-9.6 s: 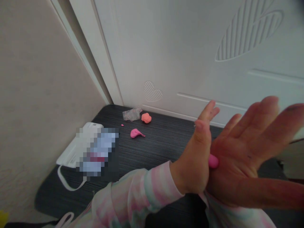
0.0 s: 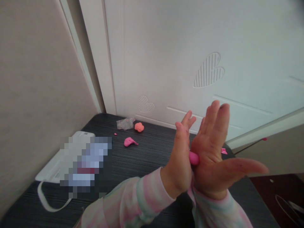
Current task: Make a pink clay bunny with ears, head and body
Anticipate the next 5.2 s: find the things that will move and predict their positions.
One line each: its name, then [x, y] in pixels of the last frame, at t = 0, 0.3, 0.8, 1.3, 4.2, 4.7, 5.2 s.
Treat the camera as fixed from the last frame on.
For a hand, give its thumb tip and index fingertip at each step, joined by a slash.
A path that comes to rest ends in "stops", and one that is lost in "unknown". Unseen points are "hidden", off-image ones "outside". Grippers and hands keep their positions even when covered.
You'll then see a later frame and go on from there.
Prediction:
round pink clay piece: [193, 158] [194, 159] [184, 150] [176, 143] [181, 148] [178, 147] [187, 151]
left hand: [176, 124]/[192, 112] [177, 124]/[194, 113] [168, 124]/[192, 122] [155, 112]/[191, 107] [163, 118]/[184, 112] unknown
right hand: [192, 159]/[233, 108] [251, 175]/[224, 107] [237, 146]/[220, 101] [174, 150]/[176, 138] [203, 138]/[184, 107] [175, 156]/[171, 117] [209, 153]/[209, 113]

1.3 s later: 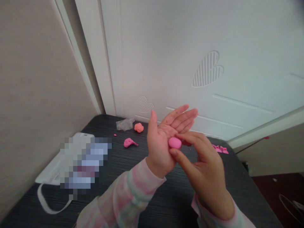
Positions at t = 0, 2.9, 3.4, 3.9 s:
round pink clay piece: [175, 143] [180, 148] [176, 147] [185, 151]
left hand: [153, 112]/[189, 107] [162, 118]/[183, 111] unknown
right hand: [173, 150]/[175, 139] [202, 138]/[182, 107] [174, 157]/[169, 117] [208, 154]/[208, 112]

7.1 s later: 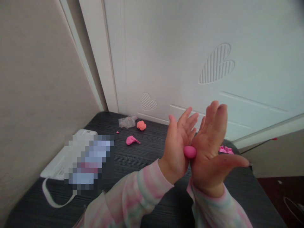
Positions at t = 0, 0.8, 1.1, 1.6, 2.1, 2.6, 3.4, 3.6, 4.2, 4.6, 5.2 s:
round pink clay piece: [190, 152] [179, 133] [196, 130] [198, 130] [200, 132] [199, 133] [200, 133] [202, 133] [213, 134] [208, 136] [204, 136]
left hand: [169, 115]/[193, 107] [164, 109]/[195, 109] [199, 120]/[204, 120] [209, 136]/[206, 126] [208, 137]/[211, 133] [209, 135]/[211, 131] [208, 140]/[207, 138] [211, 141]/[210, 133] [204, 130]/[218, 126] [211, 138]/[223, 136] [213, 140]/[210, 144]
right hand: [189, 139]/[222, 107] [177, 140]/[179, 131] [194, 137]/[199, 125] [196, 137]/[201, 123] [198, 139]/[200, 127] [197, 139]/[198, 127] [199, 139]/[201, 126] [199, 139]/[203, 126] [204, 142]/[213, 125] [201, 143]/[208, 127] [199, 142]/[203, 128]

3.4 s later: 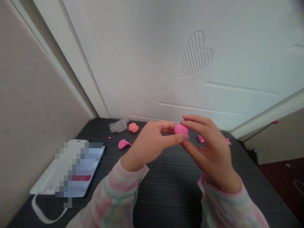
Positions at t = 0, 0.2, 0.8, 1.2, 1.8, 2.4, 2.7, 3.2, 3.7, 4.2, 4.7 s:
round pink clay piece: [181, 130] [183, 130] [191, 131] [187, 133] [184, 133] [187, 142] [193, 142] [175, 127] [165, 158] stops
left hand: [188, 137]/[189, 135] [190, 138]/[191, 129] [179, 128]/[195, 122] [188, 136]/[200, 131] [192, 137]/[192, 140] [195, 146]/[197, 146] [187, 138]/[198, 135] [182, 131]/[182, 124] [167, 159]/[167, 157] [158, 147]/[159, 145] [179, 143]/[176, 137]
right hand: [182, 136]/[180, 123] [182, 137]/[182, 123] [186, 139]/[190, 121] [183, 141]/[185, 123] [182, 140]/[181, 125] [182, 145]/[180, 135] [180, 150]/[185, 133] [189, 143]/[192, 121] [174, 151]/[170, 148] [177, 150]/[173, 146] [184, 145]/[182, 142]

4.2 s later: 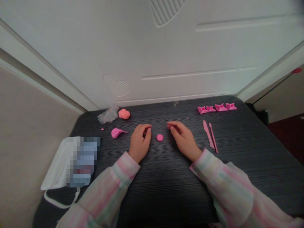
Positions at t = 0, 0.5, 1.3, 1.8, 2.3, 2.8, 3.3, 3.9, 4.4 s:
left hand: [150, 129]/[152, 127] [174, 121]/[171, 115] [164, 113]/[164, 109] [176, 122]/[172, 114] [170, 116]/[167, 108] [169, 115]/[165, 110] [160, 147]/[162, 135] [157, 138]/[156, 128] [121, 135]/[123, 127]
right hand: [171, 128]/[167, 125] [179, 122]/[177, 119] [182, 120]/[179, 118] [186, 119]/[184, 117] [185, 119]/[183, 117] [185, 119]/[183, 117] [185, 119]/[183, 117] [184, 120]/[182, 118] [184, 120]/[180, 118]

